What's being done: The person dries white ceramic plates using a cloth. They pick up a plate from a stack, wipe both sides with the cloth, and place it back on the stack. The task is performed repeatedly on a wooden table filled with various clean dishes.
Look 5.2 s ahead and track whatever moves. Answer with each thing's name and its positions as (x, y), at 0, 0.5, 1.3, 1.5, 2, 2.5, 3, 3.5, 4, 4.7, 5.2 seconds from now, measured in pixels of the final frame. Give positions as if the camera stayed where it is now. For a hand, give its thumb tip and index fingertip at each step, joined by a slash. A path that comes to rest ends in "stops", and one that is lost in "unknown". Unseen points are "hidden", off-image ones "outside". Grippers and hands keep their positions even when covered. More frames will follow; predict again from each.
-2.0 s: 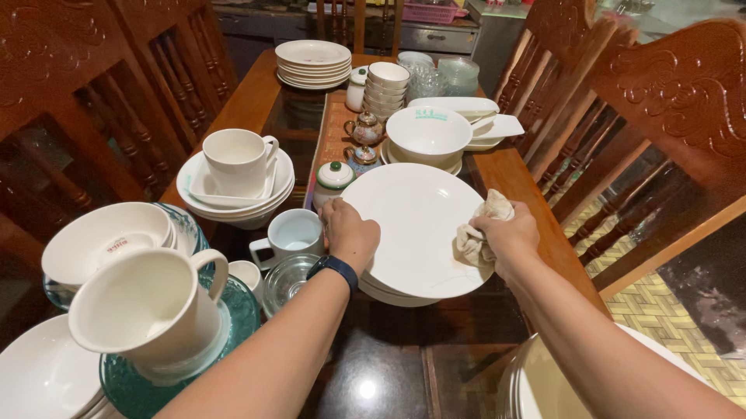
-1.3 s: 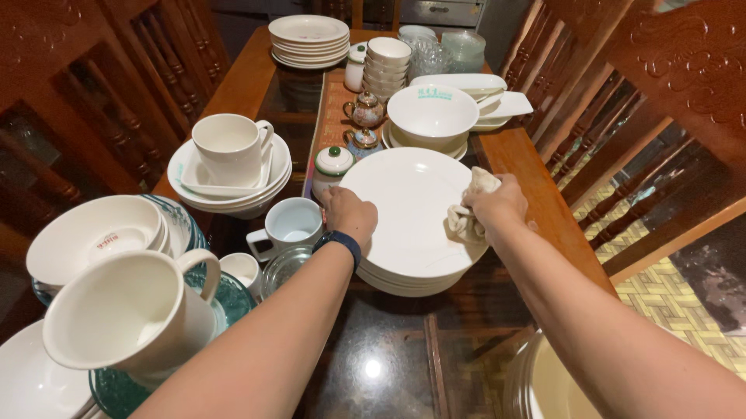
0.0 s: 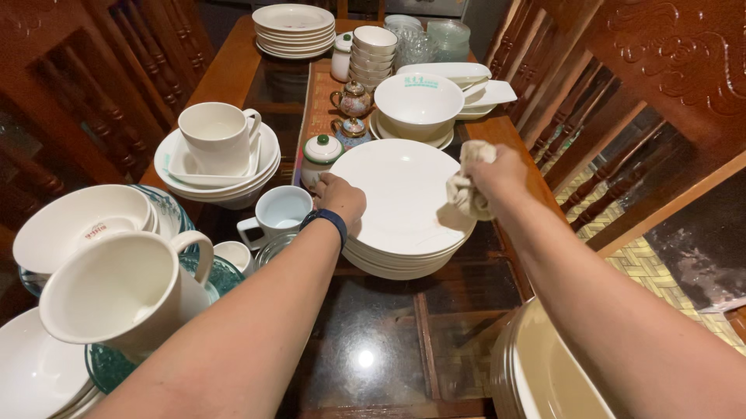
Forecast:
oval white ceramic platter: (559, 372) (559, 372) outside outside outside outside outside outside outside outside outside
cream drying cloth: (471, 180) (572, 252) (647, 354) (650, 352) (639, 310) (453, 303) (374, 368) (396, 359) (418, 306) (412, 295) (408, 299)
left hand: (352, 197)/(318, 176) (388, 252)/(371, 207) outside/(514, 402) outside/(526, 413) (484, 373)/(500, 378) (268, 358)/(317, 321) (344, 402)/(328, 347) (370, 413)/(363, 343) (391, 409)/(383, 349) (404, 321)/(387, 321) (402, 358)/(380, 343)
right hand: (470, 165)/(478, 161) (559, 244)/(559, 228) (633, 343)/(649, 309) (636, 342)/(654, 308) (619, 293)/(622, 275) (448, 276)/(458, 254) (363, 322)/(352, 300) (373, 296)/(369, 292) (395, 246)/(397, 263) (394, 232)/(392, 252) (390, 235)/(392, 251)

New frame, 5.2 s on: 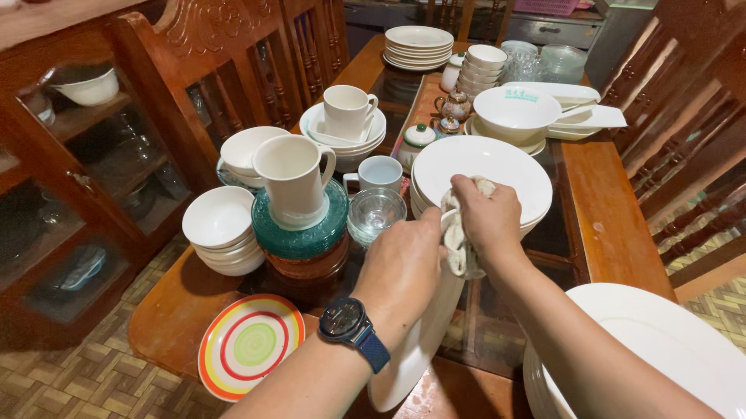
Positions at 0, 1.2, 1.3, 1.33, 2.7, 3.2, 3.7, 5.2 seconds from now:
oval white ceramic platter: (429, 320) (454, 290) (453, 294) (453, 298) (447, 299) (448, 300) (448, 301) (454, 318)
cream drying cloth: (460, 230) (457, 229) (452, 224) (454, 230) (463, 243) (459, 239) (465, 243) (465, 249)
left hand: (446, 250)/(432, 238) (457, 250)/(429, 241) (457, 251)/(431, 240) (458, 250)/(431, 241) (446, 254)/(434, 249) (438, 257)/(432, 248) (440, 254)/(429, 253) (457, 262)/(440, 263)
right hand: (456, 175)/(455, 193) (451, 179)/(448, 198) (444, 187)/(443, 203) (447, 184)/(444, 200) (466, 185)/(458, 205) (456, 193)/(455, 209) (463, 186)/(455, 204) (465, 195)/(459, 212)

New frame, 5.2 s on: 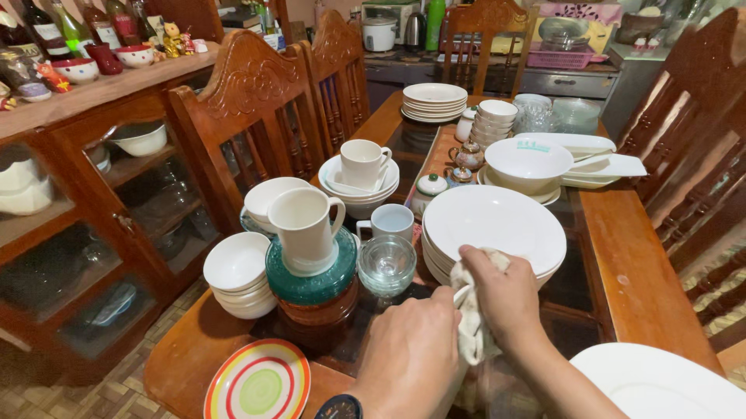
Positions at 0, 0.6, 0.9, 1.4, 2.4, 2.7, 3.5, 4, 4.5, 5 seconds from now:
oval white ceramic platter: (456, 378) (470, 393) (466, 396) (433, 400) (381, 415) outside (366, 417) stops
cream drying cloth: (469, 305) (483, 312) (479, 310) (468, 321) (431, 328) (409, 331) (413, 328) (416, 321) (413, 297) (414, 314)
left hand: (456, 320)/(440, 320) (478, 330)/(461, 337) (474, 332)/(459, 338) (435, 347)/(429, 342) (390, 340)/(391, 337) (378, 344)/(379, 339) (372, 344)/(371, 341) (370, 342)/(372, 339) (392, 341)/(375, 346) (381, 329)/(369, 341)
right hand: (467, 251)/(463, 267) (478, 258)/(475, 270) (477, 259)/(476, 270) (472, 260)/(471, 277) (431, 266)/(429, 277) (406, 277)/(407, 289) (416, 263)/(412, 276) (430, 263)/(424, 282) (426, 269)/(421, 287) (429, 262)/(419, 276)

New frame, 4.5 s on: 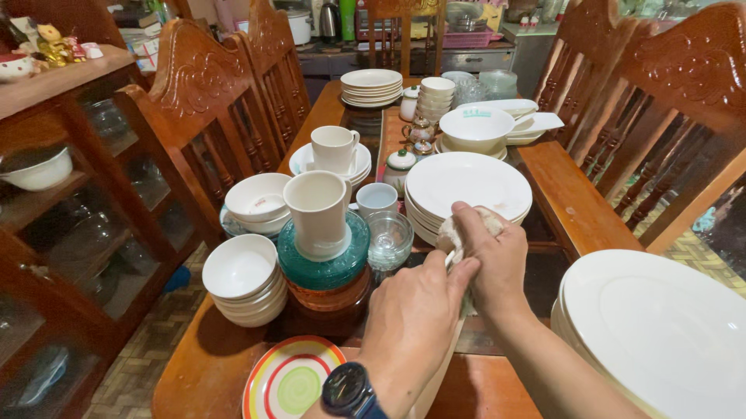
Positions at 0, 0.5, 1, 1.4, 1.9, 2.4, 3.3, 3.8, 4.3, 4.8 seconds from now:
oval white ceramic platter: (449, 347) (448, 344) (453, 339) (458, 316) (455, 345) (441, 348) (436, 348) (439, 353) (447, 348) (459, 330)
cream drying cloth: (452, 240) (458, 254) (467, 272) (478, 236) (465, 256) (446, 229) (451, 249) (441, 235) (463, 257) (471, 247)
left hand: (469, 267)/(444, 282) (453, 262)/(435, 281) (453, 270)/(437, 289) (447, 274)/(443, 267) (461, 275)/(452, 264) (447, 254)/(440, 259) (440, 260)/(435, 256) (440, 267)/(435, 263) (452, 271)/(445, 260) (453, 300)/(448, 263)
right hand: (462, 212)/(456, 230) (465, 204)/(453, 221) (470, 216)/(462, 225) (476, 185)/(473, 195) (459, 202)/(454, 218) (449, 210)/(440, 228) (464, 205)/(454, 220) (446, 217)/(442, 233) (471, 210)/(459, 220) (480, 197)/(470, 211)

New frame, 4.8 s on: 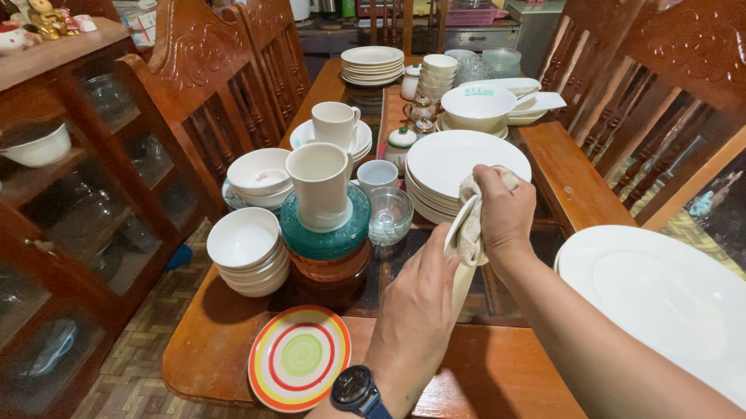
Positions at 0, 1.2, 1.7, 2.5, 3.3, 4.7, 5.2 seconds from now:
oval white ceramic platter: (458, 293) (446, 323) (448, 316) (461, 299) (435, 307) (430, 315) (437, 327)
cream drying cloth: (471, 218) (465, 211) (458, 211) (479, 234) (455, 199) (441, 204) (457, 231)
left hand: (453, 260)/(449, 226) (461, 227)/(451, 230) (460, 231)/(453, 224) (463, 263)/(459, 232) (459, 213)/(452, 225) (474, 210)/(440, 231) (458, 232)/(447, 232)
right hand: (481, 168)/(471, 182) (477, 185)/(465, 198) (471, 195)/(458, 202) (490, 185)/(480, 194) (463, 183)/(454, 199) (451, 186)/(444, 200) (472, 198)/(457, 207)

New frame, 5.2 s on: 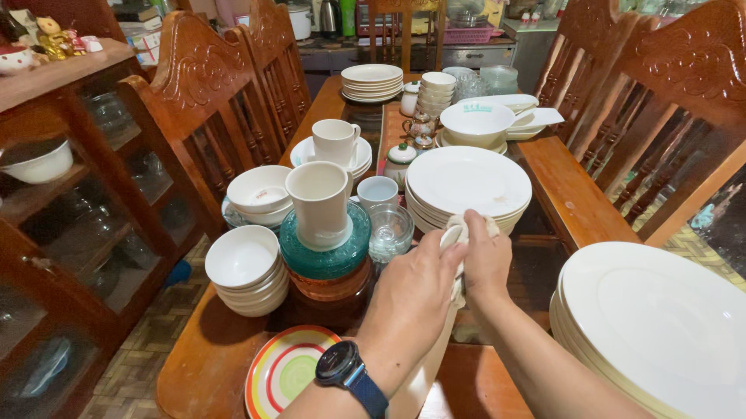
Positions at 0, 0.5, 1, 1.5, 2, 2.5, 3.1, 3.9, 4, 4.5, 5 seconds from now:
oval white ceramic platter: (437, 343) (454, 305) (434, 338) (431, 339) (421, 334) (415, 327) (410, 325) (416, 332) (414, 333) (417, 329) (417, 327)
cream drying cloth: (457, 244) (467, 234) (453, 253) (441, 236) (436, 264) (428, 303) (424, 296) (426, 276) (425, 271) (425, 268) (443, 350)
left hand: (457, 248)/(446, 247) (443, 279)/(441, 244) (448, 252)/(444, 245) (437, 246)/(433, 243) (431, 242)/(426, 238) (412, 244)/(405, 239) (403, 242)/(398, 238) (412, 244)/(405, 241) stops
right hand: (472, 211)/(457, 220) (476, 184)/(468, 201) (464, 199)/(450, 214) (454, 205)/(442, 214) (447, 245)/(452, 243) (428, 266)/(429, 264) (426, 262)/(427, 262) (435, 234)/(440, 235) (432, 232)/(435, 232) (436, 231)/(442, 230) (443, 303)/(448, 300)

